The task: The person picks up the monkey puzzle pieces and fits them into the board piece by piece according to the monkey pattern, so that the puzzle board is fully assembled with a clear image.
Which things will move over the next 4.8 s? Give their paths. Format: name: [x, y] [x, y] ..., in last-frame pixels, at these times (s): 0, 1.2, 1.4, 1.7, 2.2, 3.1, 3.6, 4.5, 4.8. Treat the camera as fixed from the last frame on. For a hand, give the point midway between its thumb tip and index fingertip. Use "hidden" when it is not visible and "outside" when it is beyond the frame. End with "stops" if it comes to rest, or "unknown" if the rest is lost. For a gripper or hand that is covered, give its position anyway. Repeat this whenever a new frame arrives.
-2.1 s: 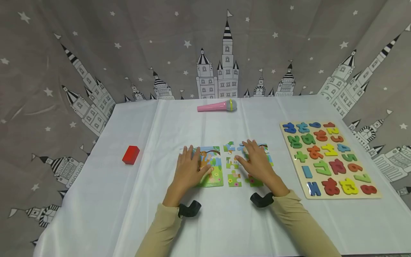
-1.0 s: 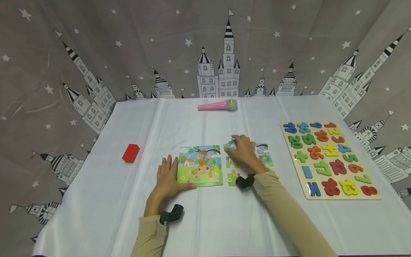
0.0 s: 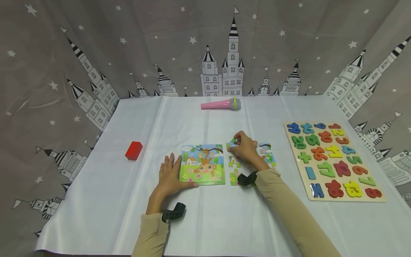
sky and leaves corner puzzle piece: [232, 144] [221, 147] [211, 150] [199, 151] [189, 153] stops
right hand: [223, 143] [209, 147] [200, 150] [188, 151] [179, 152] [180, 153] [179, 152] [202, 144] [227, 136]

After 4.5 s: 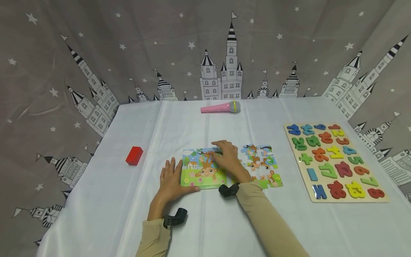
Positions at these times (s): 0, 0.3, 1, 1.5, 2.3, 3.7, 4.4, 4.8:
branch and monkey tail puzzle piece: [250, 150] [249, 150] [247, 149] [249, 149] [250, 148] [242, 151] [204, 154] [201, 153]
right hand: [203, 147] [227, 139] [244, 142] [242, 148] [242, 146] [234, 149] [203, 153] [195, 151]

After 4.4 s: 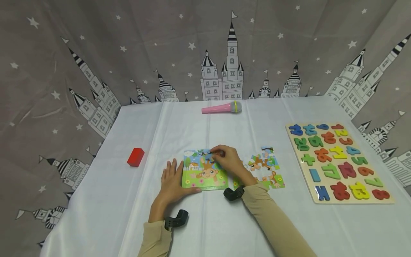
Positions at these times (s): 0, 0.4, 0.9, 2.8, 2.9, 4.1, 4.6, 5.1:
right hand: [204, 153] [195, 152] [196, 153] [195, 155] [195, 154] [258, 140] [265, 145] [262, 150]

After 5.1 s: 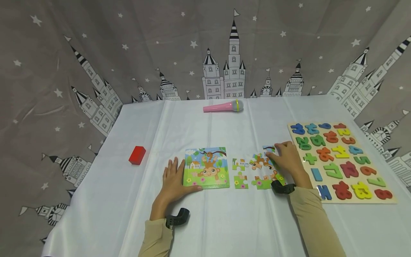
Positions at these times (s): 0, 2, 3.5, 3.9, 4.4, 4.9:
branch tip corner puzzle piece: [269, 150] [266, 149] [221, 154] stops
right hand: [263, 149] [257, 148] [212, 154] stops

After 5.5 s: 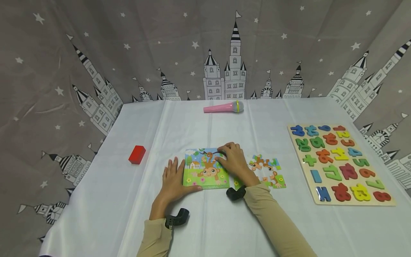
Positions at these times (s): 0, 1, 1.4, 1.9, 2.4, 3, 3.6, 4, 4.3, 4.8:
right hand: [209, 153] [211, 154] [218, 156] [228, 160] [233, 164] [233, 165] [232, 163] [232, 161] [230, 159] [222, 157]

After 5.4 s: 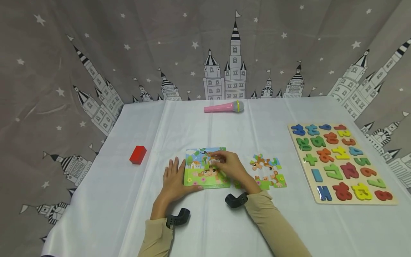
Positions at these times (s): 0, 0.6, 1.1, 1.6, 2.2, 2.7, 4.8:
house and fence puzzle piece: [212, 162] [196, 164] [194, 164] stops
right hand: [204, 159] [190, 163] [190, 163] [190, 164] [188, 176] [188, 176] [253, 153]

